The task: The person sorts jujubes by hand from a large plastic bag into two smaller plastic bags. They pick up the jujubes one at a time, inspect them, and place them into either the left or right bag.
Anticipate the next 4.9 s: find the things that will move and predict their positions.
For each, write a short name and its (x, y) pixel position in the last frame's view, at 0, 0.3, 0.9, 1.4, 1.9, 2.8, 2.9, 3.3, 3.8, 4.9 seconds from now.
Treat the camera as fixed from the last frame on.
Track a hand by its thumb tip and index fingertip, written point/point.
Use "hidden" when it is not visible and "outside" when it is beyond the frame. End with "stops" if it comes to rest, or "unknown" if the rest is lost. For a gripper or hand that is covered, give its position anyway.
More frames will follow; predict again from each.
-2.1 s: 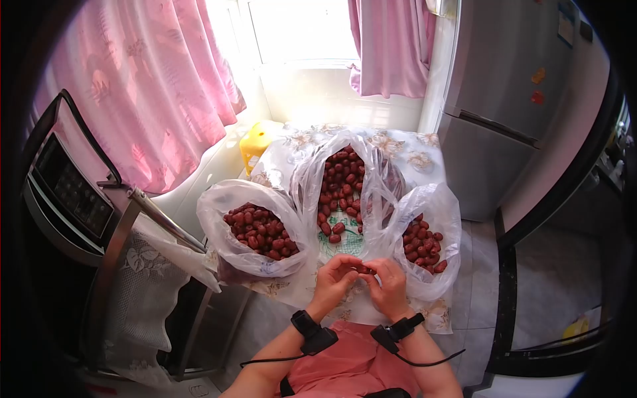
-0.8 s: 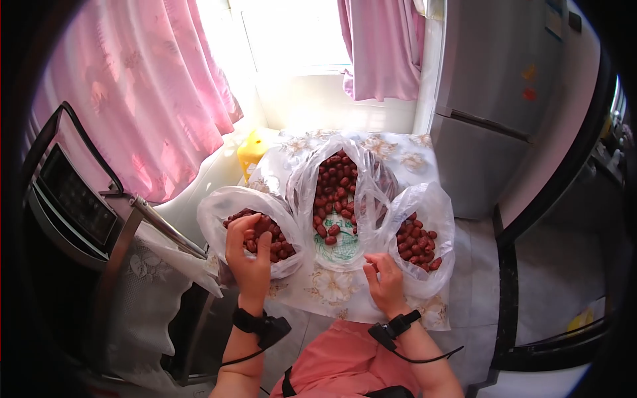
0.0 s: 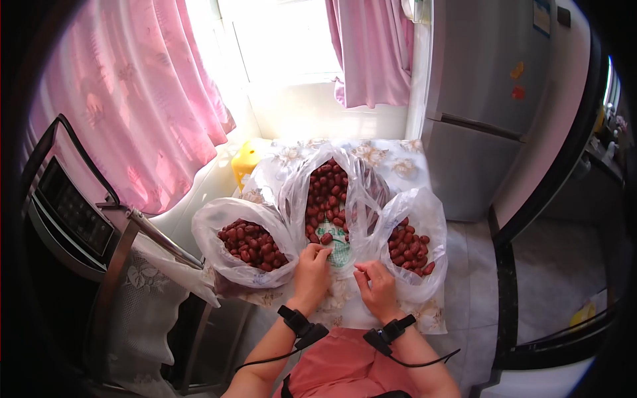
red jujube: (331, 257) (337, 263) (348, 274) stops
left hand: (327, 266)/(329, 251) (329, 265)/(331, 253) (346, 280)/(346, 269) (345, 279)/(345, 269) (345, 280)/(345, 269) (344, 278)/(347, 268) (342, 277)/(346, 267) (343, 279)/(342, 268) (341, 282)/(342, 273) (341, 276)/(344, 269)
right hand: (356, 272)/(358, 266) (355, 272)/(357, 268) (349, 278)/(352, 271) (347, 286)/(349, 274) stops

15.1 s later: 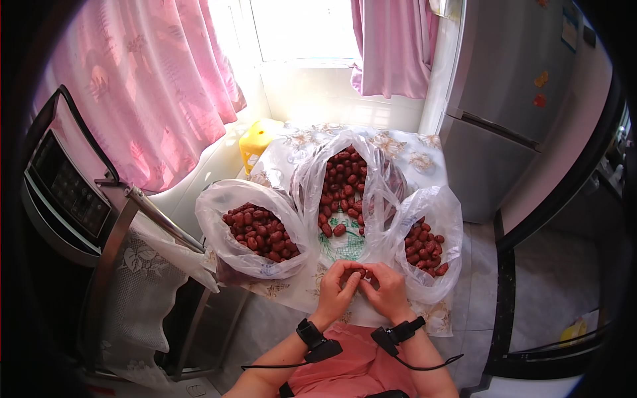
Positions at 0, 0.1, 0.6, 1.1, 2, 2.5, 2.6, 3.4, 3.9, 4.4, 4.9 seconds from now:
red jujube: (361, 272) (361, 272) (358, 272) (354, 271) (357, 272) (360, 270) (360, 270) (355, 273) (300, 232) (274, 227) hidden
left hand: (357, 274)/(358, 266) (357, 273)/(359, 266) (354, 272)/(354, 269) (356, 274)/(356, 265) (355, 272)/(356, 265) (356, 272)/(359, 264) (356, 272)/(359, 264) (359, 277)/(357, 266) (307, 241)/(302, 227) (279, 231)/(276, 220) (293, 244)/(290, 231)

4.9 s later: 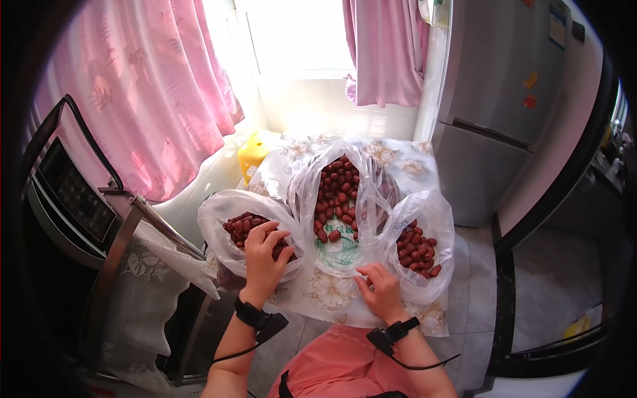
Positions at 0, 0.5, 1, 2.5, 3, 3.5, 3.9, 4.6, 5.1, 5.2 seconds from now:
red jujube: (334, 236) hidden hidden (354, 274) (355, 276) (356, 276) (357, 271) (353, 271) (347, 273) (347, 274)
left hand: (289, 248)/(286, 236) (361, 254)/(359, 230) (338, 249)/(344, 234) (347, 269)/(352, 266) (351, 269)/(352, 268) (351, 269)/(352, 267) (354, 275)/(350, 261) (352, 275)/(351, 265) (350, 277)/(348, 270) (349, 278)/(348, 272)

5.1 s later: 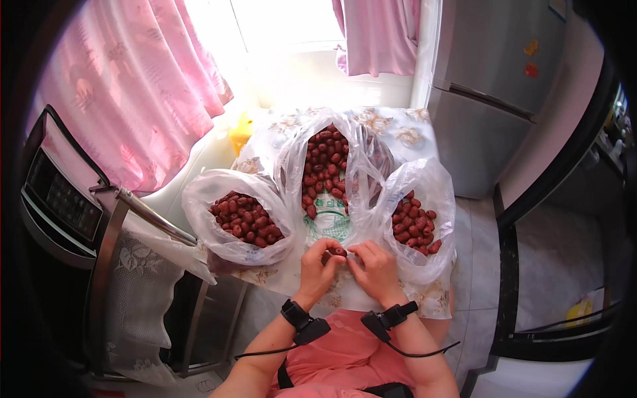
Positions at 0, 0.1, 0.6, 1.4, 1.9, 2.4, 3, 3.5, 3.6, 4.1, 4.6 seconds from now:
left hand: (342, 255)/(339, 249) (342, 257)/(340, 250) (336, 254)/(343, 240) (346, 256)/(342, 242) (349, 257)/(343, 244) (349, 257)/(344, 246) (249, 224)/(240, 209) (342, 205)/(347, 183) (351, 204)/(352, 182) (333, 243)/(334, 223) (329, 243)/(329, 228)

